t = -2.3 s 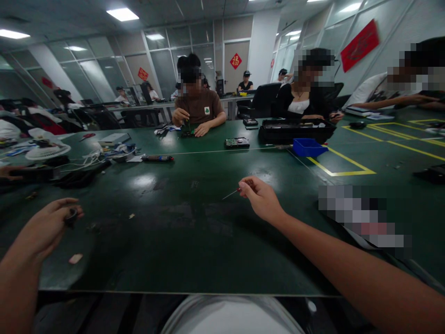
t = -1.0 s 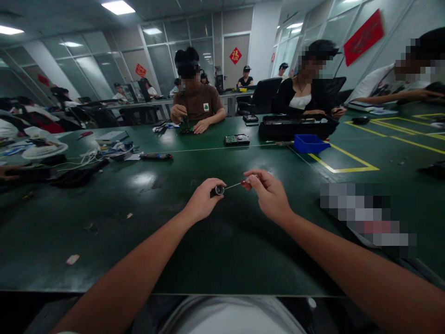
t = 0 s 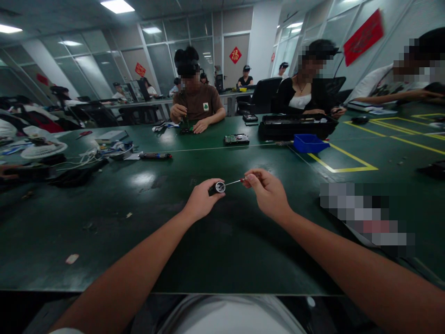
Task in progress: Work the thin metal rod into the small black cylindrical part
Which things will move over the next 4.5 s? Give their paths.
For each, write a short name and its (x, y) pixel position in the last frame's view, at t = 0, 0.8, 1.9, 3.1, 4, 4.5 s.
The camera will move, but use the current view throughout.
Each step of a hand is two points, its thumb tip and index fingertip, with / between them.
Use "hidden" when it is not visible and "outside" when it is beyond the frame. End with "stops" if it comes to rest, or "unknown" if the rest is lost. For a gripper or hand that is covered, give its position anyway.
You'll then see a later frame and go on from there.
right hand: (247, 174)/(244, 176) (245, 181)/(241, 183) (246, 174)/(245, 176) (240, 180)/(245, 186) (241, 182)/(238, 187) (243, 183)/(239, 181)

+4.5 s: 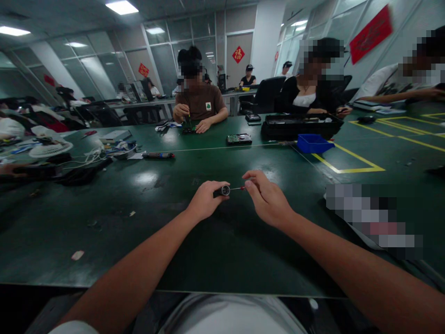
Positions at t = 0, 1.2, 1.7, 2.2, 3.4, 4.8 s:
right hand: (246, 183)/(241, 181) (249, 174)/(250, 178) (248, 178)/(246, 183) (250, 177)/(246, 176) stops

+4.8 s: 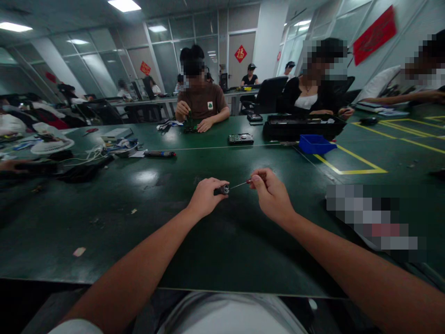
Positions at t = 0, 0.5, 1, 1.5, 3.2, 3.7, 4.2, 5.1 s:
small black cylindrical part: (222, 190) (222, 189) (217, 181) (221, 190) (60, 212) (54, 215) (49, 217) (47, 218)
left hand: (225, 195)/(229, 183) (225, 195)/(228, 184) (222, 186)/(222, 176) (227, 192)/(227, 188) (65, 208)/(62, 202) unknown
right hand: (253, 175)/(251, 178) (252, 176)/(250, 178) (253, 175)/(251, 178) (252, 176)/(249, 178) (248, 178)/(245, 181) (248, 179)/(244, 181) stops

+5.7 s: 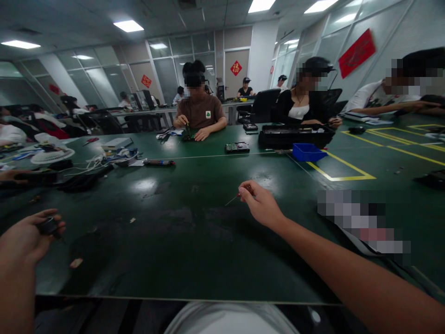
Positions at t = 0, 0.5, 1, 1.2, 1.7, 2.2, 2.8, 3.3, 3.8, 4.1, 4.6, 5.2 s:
small black cylindrical part: (49, 226) (50, 226) (52, 227) (53, 228) (51, 223) (107, 202) (210, 186) (217, 194) stops
thin metal rod with red handle: (234, 199) (233, 200) (232, 201) (232, 201) (232, 201) (232, 202) (235, 196) (238, 190) stops
right hand: (240, 188)/(238, 192) (240, 189)/(237, 192) (239, 190)/(237, 194) (239, 190)/(237, 194) (239, 190)/(237, 194) (236, 192)/(235, 195) (234, 195)/(234, 195) (246, 184)/(244, 182) (241, 187)/(248, 195) (240, 189)/(244, 194) (243, 186)/(239, 190) (244, 184)/(244, 185)

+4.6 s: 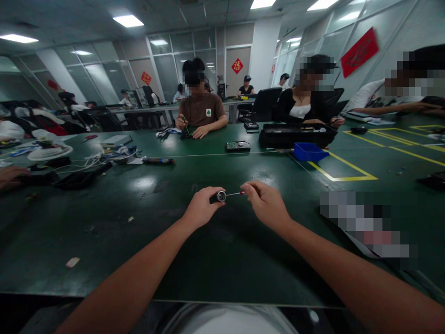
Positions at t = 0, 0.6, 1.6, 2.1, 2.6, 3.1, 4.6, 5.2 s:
right hand: (244, 186)/(240, 190) (245, 184)/(245, 184) (248, 181)/(246, 183) (247, 180)/(245, 185) (241, 188)/(241, 190) (244, 183)/(241, 193) (250, 180)/(247, 183) (248, 185)/(242, 192)

